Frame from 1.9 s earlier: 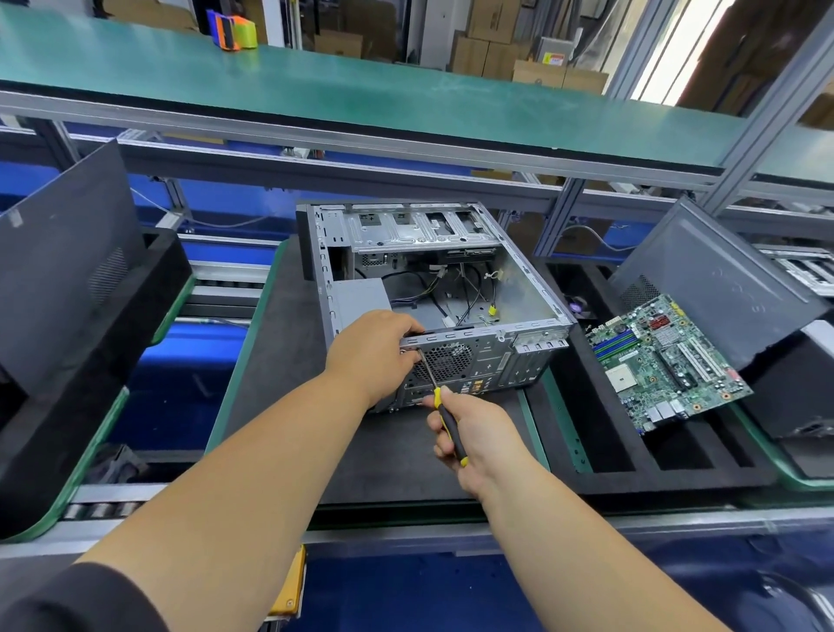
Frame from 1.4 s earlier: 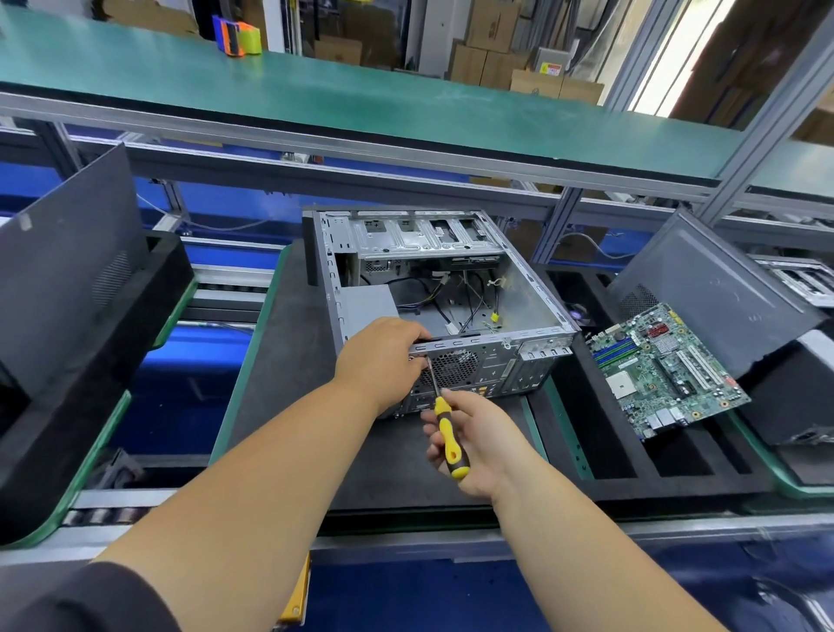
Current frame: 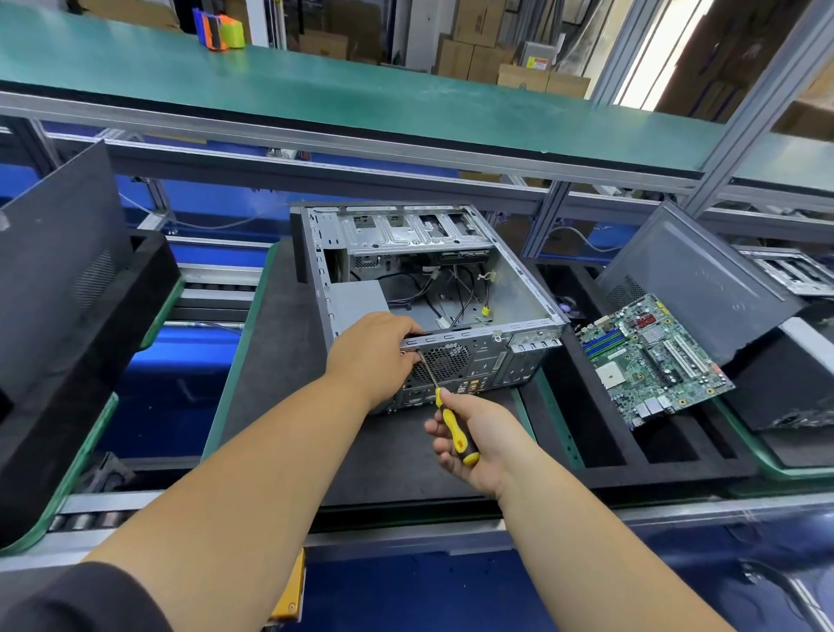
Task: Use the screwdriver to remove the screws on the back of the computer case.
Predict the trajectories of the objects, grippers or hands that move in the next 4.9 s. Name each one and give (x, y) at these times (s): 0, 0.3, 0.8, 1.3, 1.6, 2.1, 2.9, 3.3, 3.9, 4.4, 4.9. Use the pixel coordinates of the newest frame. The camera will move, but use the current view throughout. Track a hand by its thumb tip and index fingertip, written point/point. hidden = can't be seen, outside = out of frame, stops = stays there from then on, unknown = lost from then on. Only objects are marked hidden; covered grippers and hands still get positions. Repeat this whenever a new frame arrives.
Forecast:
yellow and black screwdriver: (447, 410) (442, 411) (440, 398) (439, 409) (438, 413) (443, 400) (436, 401) (442, 393) (438, 409) (440, 392) (441, 409)
left hand: (417, 349)/(422, 331) (417, 349)/(422, 329) (417, 348)/(420, 329) (416, 348)/(420, 328) (415, 347)/(420, 328) (416, 348)/(421, 330) (416, 348)/(419, 326) (417, 348)/(419, 326) (417, 346)/(419, 326) (416, 346)/(420, 327) (409, 338)/(413, 309)
right hand: (436, 392)/(431, 418) (431, 396)/(435, 413) (435, 392)/(435, 421) (435, 401)/(413, 416) (438, 396)/(417, 415) (430, 399)/(445, 413) (433, 397)/(430, 418) (439, 392)/(451, 394) (433, 397)/(429, 414) (442, 399)/(449, 394) (441, 391)/(422, 419)

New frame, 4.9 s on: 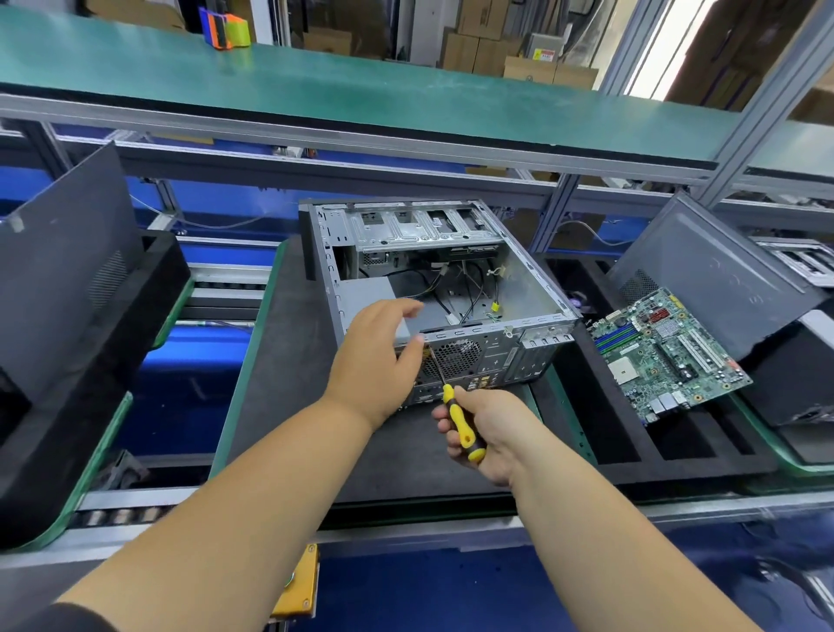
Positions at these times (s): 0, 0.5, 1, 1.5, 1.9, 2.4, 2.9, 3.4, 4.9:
left hand: (420, 335)/(424, 306) (454, 370)/(444, 389) (452, 371)/(446, 388) (444, 371)/(451, 383) (441, 372)/(453, 378) (442, 370)/(455, 375) (438, 372)/(455, 377) (450, 366)/(456, 375) (427, 358)/(429, 327)
right hand: (453, 388)/(434, 417) (436, 392)/(440, 409) (453, 389)/(425, 414) (438, 394)/(430, 407) (436, 393)/(449, 410) (439, 408)/(458, 417) (454, 393)/(436, 418) (448, 402)/(469, 410) (439, 403)/(447, 418)

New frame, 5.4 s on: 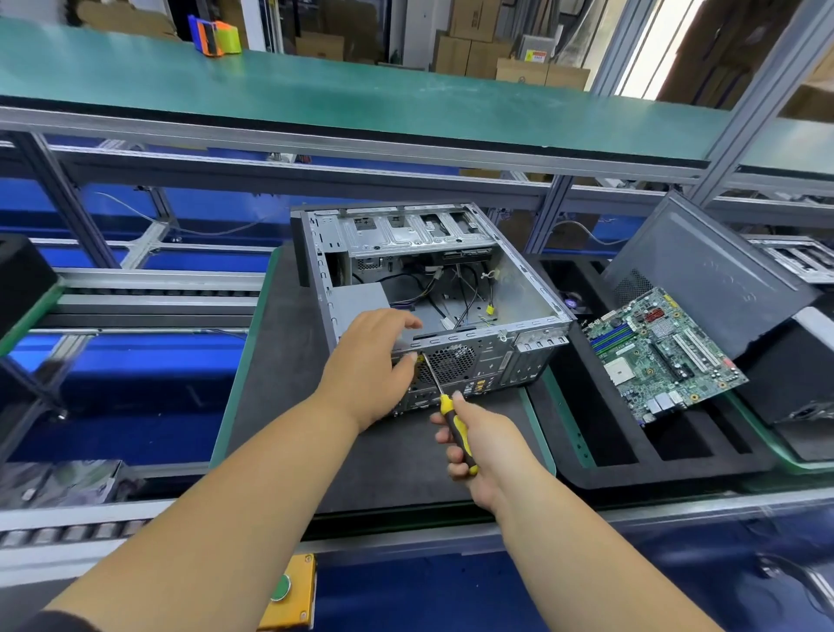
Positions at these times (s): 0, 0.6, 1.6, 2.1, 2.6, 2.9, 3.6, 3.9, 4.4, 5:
left hand: (415, 353)/(421, 327) (442, 385)/(451, 383) (431, 379)/(447, 383) (442, 375)/(445, 380) (433, 376)/(445, 374) (439, 375)/(443, 375) (437, 372)/(444, 376) (438, 370)/(441, 374) (432, 366)/(444, 366) (437, 365)/(438, 370)
right hand: (450, 395)/(433, 421) (449, 395)/(430, 423) (439, 398)/(419, 421) (436, 408)/(444, 422) (454, 399)/(430, 420) (433, 414)/(447, 421) (453, 393)/(426, 421) (426, 416)/(450, 418) (451, 399)/(440, 424) (428, 414)/(455, 417)

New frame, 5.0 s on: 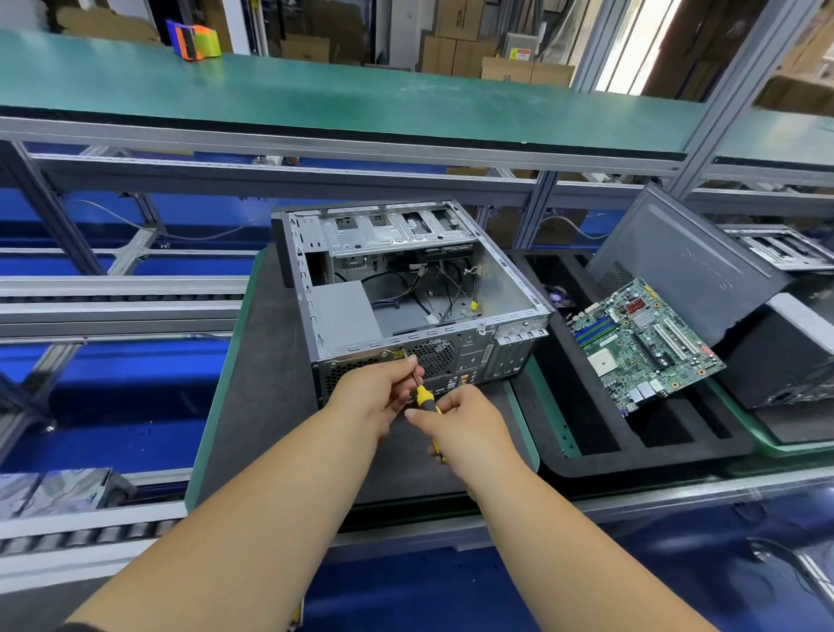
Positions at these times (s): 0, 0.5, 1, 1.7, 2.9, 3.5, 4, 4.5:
left hand: (416, 360)/(417, 365) (408, 358)/(421, 360) (413, 360)/(420, 362) (391, 338)/(395, 324) (393, 336)/(396, 334) stops
right hand: (407, 407)/(434, 409) (426, 394)/(414, 420) (416, 403)/(423, 411) (447, 401)/(424, 414) (440, 395)/(424, 412) (430, 396)/(426, 405) (436, 396)/(428, 407) (414, 399)/(424, 416)

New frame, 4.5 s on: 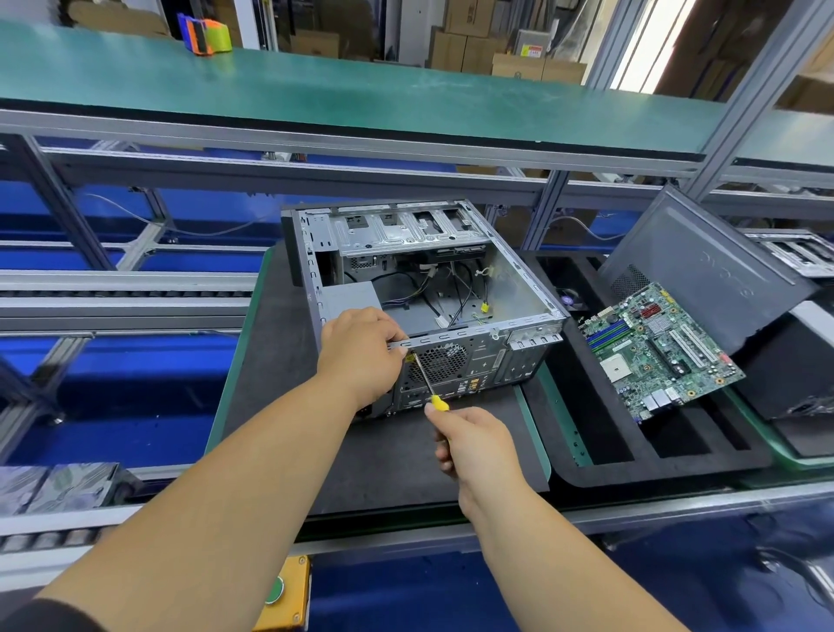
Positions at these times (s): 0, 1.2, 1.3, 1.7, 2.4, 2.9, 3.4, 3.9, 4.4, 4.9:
right hand: (426, 405)/(436, 424) (428, 405)/(429, 421) (421, 404)/(430, 413) (438, 408)/(408, 425) (431, 403)/(450, 397) (433, 400)/(403, 421) (434, 394)/(428, 432) (429, 390)/(408, 419) (431, 392)/(441, 419) (441, 392)/(413, 413)

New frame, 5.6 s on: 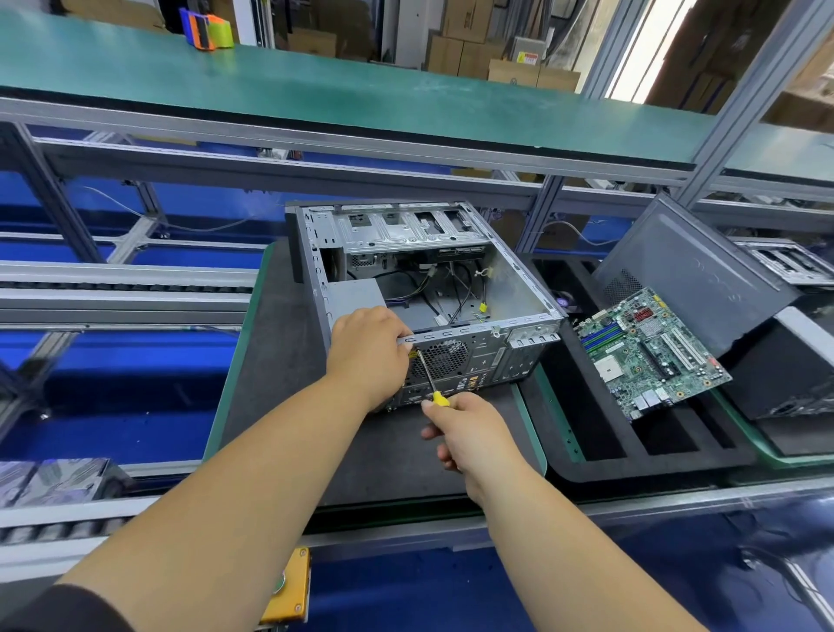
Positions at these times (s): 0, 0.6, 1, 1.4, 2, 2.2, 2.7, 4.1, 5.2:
yellow and black screwdriver: (439, 400) (438, 407) (443, 410) (442, 402) (461, 407) (516, 388) (601, 390) (486, 418) (482, 415)
left hand: (406, 334)/(410, 327) (417, 344)/(428, 358) (423, 348)/(429, 353) (419, 352)/(432, 351) (416, 355)/(429, 355) (462, 382)/(475, 390) (555, 394)/(564, 412) (465, 402)/(465, 396) (472, 380)/(476, 387)
right hand: (426, 399)/(431, 414) (437, 398)/(425, 414) (445, 396)/(428, 417) (435, 407)/(444, 407) (465, 407)/(458, 410) (490, 386)/(491, 386) (574, 394)/(579, 403) (490, 417)/(482, 430) (483, 414)/(477, 421)

